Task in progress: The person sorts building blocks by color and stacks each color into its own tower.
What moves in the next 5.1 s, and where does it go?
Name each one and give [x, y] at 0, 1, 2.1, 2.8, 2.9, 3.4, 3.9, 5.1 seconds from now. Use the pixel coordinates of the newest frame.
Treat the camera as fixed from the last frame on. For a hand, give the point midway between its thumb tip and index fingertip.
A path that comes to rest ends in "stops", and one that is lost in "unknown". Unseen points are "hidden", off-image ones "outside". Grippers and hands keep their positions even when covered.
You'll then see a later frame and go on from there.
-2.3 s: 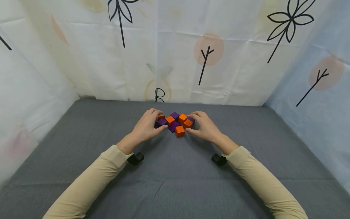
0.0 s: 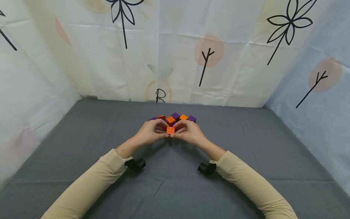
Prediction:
orange cube: [171, 131] [155, 137] stops
orange cube: [171, 121] [171, 121] [171, 121] [170, 120] [171, 121] [172, 119] [172, 117] [164, 137]
left hand: [168, 132] [152, 138] stops
right hand: [172, 132] [156, 138] [167, 120] [169, 120] [169, 120] [170, 118] [172, 116] [163, 137]

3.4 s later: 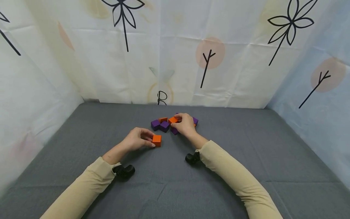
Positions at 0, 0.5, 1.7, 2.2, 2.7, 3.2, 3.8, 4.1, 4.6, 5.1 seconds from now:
orange cube: [173, 121] [174, 118] [166, 139] stops
right hand: [172, 120] [174, 118] [165, 139] [164, 140] [164, 139] [174, 131] [184, 126] [187, 126] [188, 127] [189, 129]

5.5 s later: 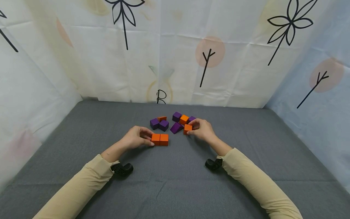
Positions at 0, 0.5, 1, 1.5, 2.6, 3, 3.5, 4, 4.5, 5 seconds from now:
orange cube: [188, 128] [187, 127] [181, 125] [171, 127] [156, 133] stops
right hand: [188, 129] [186, 127] [180, 126] [170, 128] [156, 133] [155, 134] [160, 127] [168, 123] [176, 121] [181, 118]

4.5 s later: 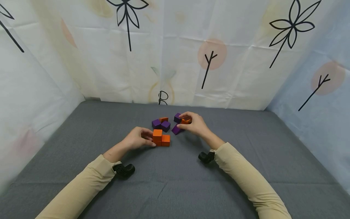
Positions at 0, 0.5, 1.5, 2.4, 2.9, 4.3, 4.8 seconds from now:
orange cube: [185, 121] [185, 121] [186, 121] [186, 117] [181, 122] [168, 135] [166, 135]
right hand: [178, 121] [183, 119] [185, 120] [185, 117] [180, 122] [167, 135] [165, 135]

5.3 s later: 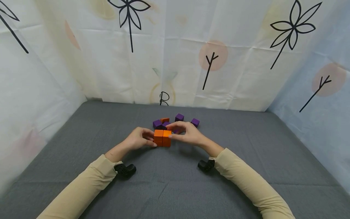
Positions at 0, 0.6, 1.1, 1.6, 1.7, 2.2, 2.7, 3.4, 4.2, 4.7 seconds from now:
orange triangular block: [165, 120] [165, 120] [165, 120] [165, 120] [165, 120] [165, 120] [165, 120] [167, 114] [170, 112] [171, 113]
right hand: [167, 132] [169, 122] [167, 118] [165, 118] [164, 118] [163, 120] [165, 119] [167, 114] stops

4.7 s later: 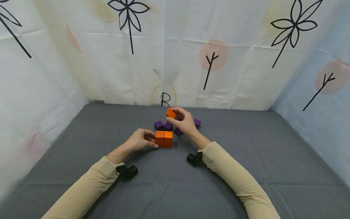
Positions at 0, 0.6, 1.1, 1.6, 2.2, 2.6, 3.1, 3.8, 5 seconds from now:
orange triangular block: [171, 114] [169, 117] [167, 122] [165, 127] [164, 131] stops
left hand: [157, 142] [157, 142] [157, 142] [156, 142] [156, 142] [157, 143] [156, 142] [157, 142] [153, 124]
right hand: [168, 114] [166, 118] [164, 122] [162, 127] [160, 132] [160, 133] [161, 133] [161, 131] [165, 119]

